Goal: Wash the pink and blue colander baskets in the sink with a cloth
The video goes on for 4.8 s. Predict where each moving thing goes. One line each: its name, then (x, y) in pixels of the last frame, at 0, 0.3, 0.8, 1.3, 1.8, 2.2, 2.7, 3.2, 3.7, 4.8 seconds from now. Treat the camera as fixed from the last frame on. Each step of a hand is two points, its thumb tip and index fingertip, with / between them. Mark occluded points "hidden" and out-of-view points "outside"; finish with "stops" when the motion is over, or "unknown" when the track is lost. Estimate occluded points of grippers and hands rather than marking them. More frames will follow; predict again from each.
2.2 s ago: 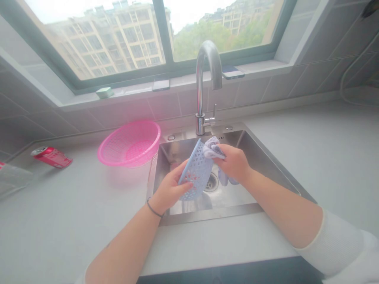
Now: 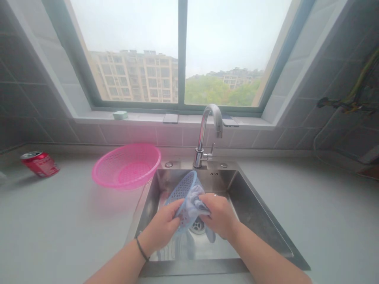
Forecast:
blue plastic colander basket: (185, 199) (185, 199) (189, 205) (189, 193) (188, 195) (188, 215) (186, 205) (186, 200) (183, 195) (189, 194)
pale lavender cloth: (197, 205) (194, 209) (199, 200) (184, 215) (193, 206) (201, 196) (208, 191) (207, 191) (196, 207) (214, 192)
left hand: (181, 222)/(195, 205) (182, 220)/(194, 204) (186, 221)/(195, 201) (188, 221)/(196, 201) (186, 221)/(195, 201) (186, 226)/(193, 205) (185, 225)/(189, 198) (186, 225)/(196, 208) (184, 222)/(193, 209) (182, 219)/(182, 206)
right hand: (198, 209)/(196, 207) (196, 208)/(196, 207) (196, 206)/(194, 203) (190, 216)/(189, 214) (196, 206)/(194, 203) (200, 199)/(198, 193) (205, 191)/(206, 190) (206, 198)/(203, 193) (200, 205)/(199, 202) (211, 184)/(213, 186)

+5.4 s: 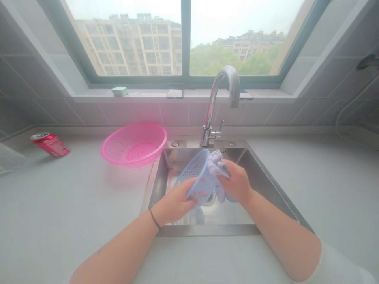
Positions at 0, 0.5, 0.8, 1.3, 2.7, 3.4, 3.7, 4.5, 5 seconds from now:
blue plastic colander basket: (196, 176) (195, 174) (194, 172) (193, 164) (186, 172) (187, 176) (186, 174) (193, 176) (192, 175)
pale lavender cloth: (217, 169) (216, 172) (214, 172) (224, 171) (202, 185) (215, 175) (205, 186) (214, 178) (214, 172)
left hand: (197, 202)/(206, 179) (198, 200)/(206, 179) (197, 197)/(205, 178) (190, 189)/(188, 166) (195, 195)/(201, 190) (195, 197)/(203, 186) (195, 197)/(204, 186) (195, 200)/(207, 186) (198, 196)/(206, 187)
right hand: (213, 175)/(211, 172) (214, 178)/(212, 173) (213, 179)/(212, 173) (221, 165)/(221, 164) (206, 185)/(203, 183) (214, 175)/(210, 169) (211, 184)/(205, 180) (214, 178)/(210, 174) (211, 179)/(208, 175)

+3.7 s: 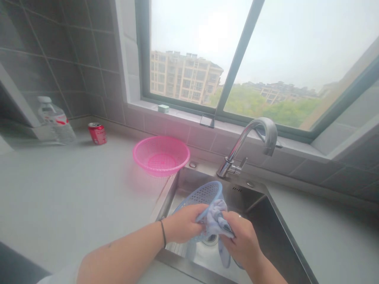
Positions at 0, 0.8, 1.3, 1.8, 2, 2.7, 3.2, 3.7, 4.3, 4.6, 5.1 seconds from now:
blue plastic colander basket: (200, 200) (206, 205) (207, 203) (203, 199) (209, 200) (204, 195) (203, 196) (205, 197) (203, 196) (204, 202) (203, 200)
pale lavender cloth: (217, 220) (228, 215) (230, 208) (207, 231) (239, 209) (218, 219) (213, 223) (231, 208) (216, 220) (231, 212) (227, 216)
left hand: (204, 230)/(216, 220) (204, 232)/(219, 222) (209, 229)/(218, 222) (207, 227)/(216, 219) (206, 221)/(214, 207) (206, 221)/(216, 209) (204, 223)/(217, 214) (204, 223)/(219, 215) (203, 223)/(217, 213) (203, 226)/(218, 220) (203, 224)/(216, 220)
right hand: (223, 221)/(218, 214) (228, 215)/(224, 209) (225, 215)/(222, 210) (214, 228)/(211, 225) (235, 201)/(235, 198) (218, 223)/(217, 218) (218, 222)/(215, 218) (223, 212)/(223, 206) (217, 221)/(216, 217) (225, 213)/(224, 207) (224, 215)/(223, 209)

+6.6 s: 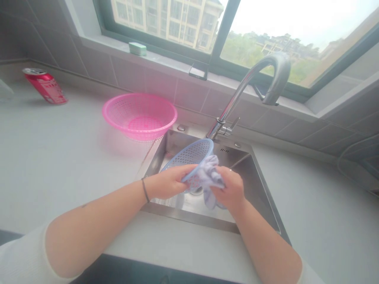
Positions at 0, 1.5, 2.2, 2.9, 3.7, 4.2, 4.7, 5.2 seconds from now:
blue plastic colander basket: (190, 160) (198, 166) (194, 176) (194, 160) (193, 160) (193, 159) (193, 155) (197, 161)
pale lavender cloth: (208, 175) (233, 167) (227, 168) (213, 171) (219, 170) (212, 174) (203, 179) (225, 168)
left hand: (192, 189)/(209, 174) (194, 182)/(203, 154) (196, 186)/(202, 165) (194, 187)/(204, 181) (193, 186)/(206, 178) (193, 185)/(206, 179) (195, 185)/(205, 180) (198, 188)/(207, 182)
right hand: (210, 175)/(208, 171) (232, 154)/(232, 155) (228, 157)/(228, 157) (210, 174)/(209, 171) (215, 171)/(213, 167) (214, 174)/(211, 170) (211, 178)/(207, 175) (221, 171)/(217, 166)

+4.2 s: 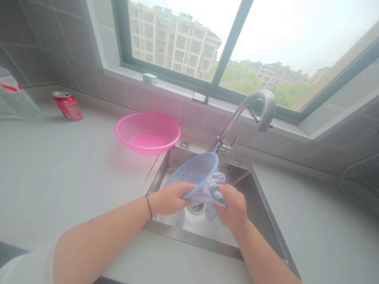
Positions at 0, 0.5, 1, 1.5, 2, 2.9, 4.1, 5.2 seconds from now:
blue plastic colander basket: (195, 175) (195, 171) (199, 177) (196, 177) (204, 180) (200, 188) (198, 181) (201, 184)
pale lavender cloth: (213, 192) (205, 196) (226, 186) (219, 190) (228, 188) (225, 186) stops
left hand: (194, 202)/(207, 196) (197, 202)/(207, 197) (200, 205)/(209, 200) (198, 204)/(207, 203) (196, 197)/(200, 188) (195, 200)/(203, 196) (193, 197)/(197, 199) (197, 201)/(206, 185)
right hand: (216, 192)/(213, 187) (213, 195)/(209, 192) (222, 189)/(218, 183) (217, 192)/(214, 187) (228, 176)/(227, 176) (222, 183)/(220, 178) (222, 183)/(220, 178) (224, 177)/(223, 175)

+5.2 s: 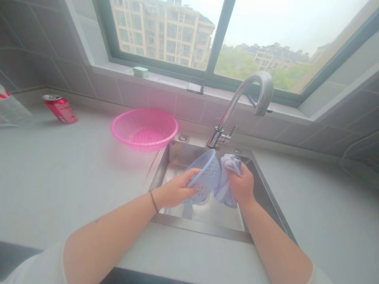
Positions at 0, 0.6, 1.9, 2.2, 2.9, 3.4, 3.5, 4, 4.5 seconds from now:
blue plastic colander basket: (202, 176) (196, 167) (204, 174) (201, 178) (202, 178) (200, 175) (196, 167) (196, 168) (202, 176)
pale lavender cloth: (227, 175) (204, 193) (229, 175) (229, 175) (226, 173) (222, 174) (206, 186) (211, 184) (226, 175)
left hand: (199, 193)/(207, 176) (196, 193)/(207, 182) (196, 188)/(199, 173) (198, 188)/(198, 175) (197, 187)/(195, 187) (195, 187)/(195, 187) (195, 186)/(195, 186) (194, 187)/(194, 188) (195, 189)/(194, 192)
right hand: (224, 167)/(224, 165) (209, 190)/(207, 189) (228, 164)/(228, 162) (228, 164)/(227, 163) (222, 174)/(220, 168) (218, 178)/(216, 172) (211, 186)/(209, 182) (212, 182)/(209, 178) (221, 174)/(217, 173)

